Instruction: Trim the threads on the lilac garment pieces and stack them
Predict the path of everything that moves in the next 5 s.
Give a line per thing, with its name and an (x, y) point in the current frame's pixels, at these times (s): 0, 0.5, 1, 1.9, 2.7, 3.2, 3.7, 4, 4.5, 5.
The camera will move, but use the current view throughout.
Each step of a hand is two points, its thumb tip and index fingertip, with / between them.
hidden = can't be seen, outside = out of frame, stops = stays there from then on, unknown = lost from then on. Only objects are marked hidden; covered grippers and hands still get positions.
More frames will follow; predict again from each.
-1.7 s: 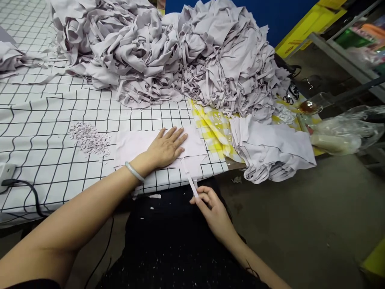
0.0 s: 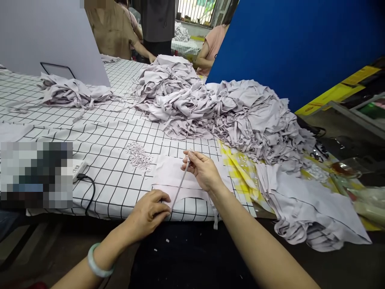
lilac strappy garment piece: (189, 177) (192, 180) (193, 178) (193, 173) (192, 174) (193, 179) (305, 227) outside (328, 196) (318, 201)
left hand: (167, 209)/(170, 213) (176, 194)/(173, 201) (175, 182)/(178, 185) (176, 178)/(178, 183) (175, 181)/(178, 184) (165, 161)/(159, 158) (225, 181)/(224, 179) (334, 187)/(307, 185) (296, 177)/(294, 169) (271, 172)/(261, 156)
right hand: (188, 152)/(184, 153) (171, 198)/(172, 210) (182, 188)/(180, 194) (184, 179)/(182, 182) (178, 188)/(176, 191) (221, 168)/(225, 171) outside outside (351, 191)/(346, 181) (293, 156)/(291, 147)

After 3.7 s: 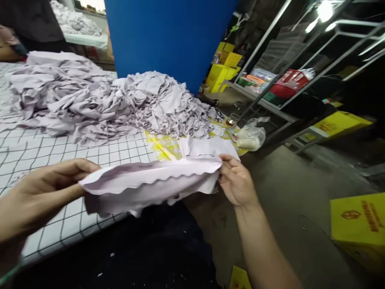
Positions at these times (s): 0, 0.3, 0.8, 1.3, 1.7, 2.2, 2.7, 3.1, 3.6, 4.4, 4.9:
lilac strappy garment piece: (153, 185) (229, 157) (215, 148) (214, 154) stops
lilac strappy garment piece: hidden hidden hidden hidden (108, 105) (108, 178) (113, 194) (120, 192) (124, 174) (111, 196) (117, 187)
left hand: (96, 178)/(102, 176) (198, 143)/(191, 148) (198, 143)/(197, 137) (176, 147)/(171, 137) (113, 139)/(122, 141) (94, 187)/(97, 183) (80, 173)/(83, 171) (115, 208)/(98, 193) (94, 195)/(96, 182) (102, 171)/(119, 170) (69, 206)/(62, 196)
right hand: (218, 162)/(218, 156) (263, 142)/(263, 140) (227, 139)/(226, 134) (191, 129)/(191, 122) (111, 109)/(107, 114) (125, 187)/(121, 180) (139, 157)/(146, 158) (124, 187)/(130, 172) (132, 158)/(139, 150) (106, 211)/(93, 184) (146, 154)/(150, 148)

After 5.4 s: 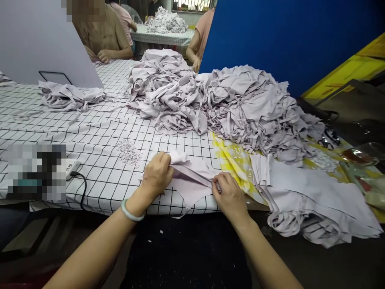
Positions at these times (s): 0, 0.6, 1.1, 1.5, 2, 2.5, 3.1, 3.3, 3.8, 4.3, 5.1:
lilac strappy garment piece: (190, 178) (180, 176) (204, 206) (187, 180) (185, 176) (184, 174) (189, 176) (187, 178) (182, 176) (182, 179) (178, 170)
left hand: (166, 167)/(170, 168) (160, 152)/(154, 151) (142, 171)/(136, 172) (160, 176)/(158, 167) (157, 159)/(155, 158) (160, 178)/(157, 170) (161, 174)/(162, 164) (168, 176)/(168, 160) (205, 199)/(216, 198) (215, 208)/(220, 207) (212, 175)/(215, 179)
right hand: (211, 182)/(211, 183) (206, 167)/(212, 169) (270, 164)/(276, 165) (223, 175)/(225, 171) (218, 166)/(217, 166) (211, 177)/(209, 166) (218, 161)/(215, 157) (218, 166)/(215, 158) (215, 220)/(210, 222) (256, 221)/(247, 205) (222, 170)/(214, 166)

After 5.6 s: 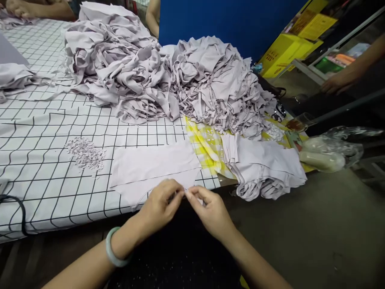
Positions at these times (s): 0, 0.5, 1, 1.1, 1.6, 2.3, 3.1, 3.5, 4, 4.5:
lilac strappy garment piece: (153, 170) (150, 166) (149, 165) (149, 165) (151, 163) (150, 163) (158, 173) (153, 179) (148, 171) (156, 173)
left hand: (180, 191)/(182, 194) (171, 169)/(175, 171) (173, 168)/(175, 171) (173, 168)/(175, 171) (173, 168)/(175, 170) (174, 164)/(178, 165) (123, 209)/(138, 206) (134, 215)/(140, 213) (134, 213)/(138, 214) (123, 212)/(135, 211)
right hand: (186, 191)/(185, 197) (180, 170)/(182, 174) (180, 166)/(181, 169) (180, 166)/(181, 169) (180, 165)/(181, 170) (183, 170)/(182, 177) (130, 221)/(129, 218) (151, 262)/(144, 255) (145, 162)/(148, 160) (134, 225)/(134, 219)

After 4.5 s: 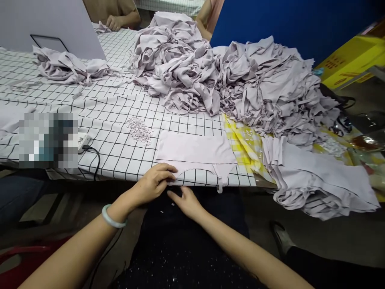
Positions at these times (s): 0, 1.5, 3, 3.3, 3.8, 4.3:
lilac strappy garment piece: (196, 154) (195, 151) (195, 149) (194, 151) (191, 154) (261, 159)
left hand: (165, 178)/(176, 180) (179, 170)/(179, 174) (179, 152)/(180, 156) (179, 153)/(182, 155) (168, 138)/(162, 134) (232, 128)/(221, 129)
right hand: (169, 194)/(168, 190) (179, 171)/(176, 181) (182, 155)/(180, 158) (180, 163)/(177, 171) (224, 145)/(227, 146) outside

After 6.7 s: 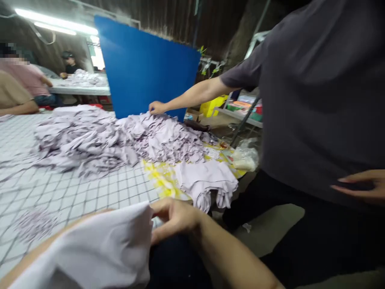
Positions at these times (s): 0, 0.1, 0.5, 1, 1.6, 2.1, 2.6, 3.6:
lilac strappy garment piece: (99, 249) (70, 274) (53, 248) (113, 210) (117, 204) (114, 197) (126, 207) (121, 215)
right hand: (153, 252)/(142, 224) (148, 215)/(151, 212) (98, 256)/(89, 243) (133, 202)/(133, 194) (138, 185)/(139, 185) (149, 181)/(149, 185) (153, 184)/(154, 184) (153, 186)/(154, 176)

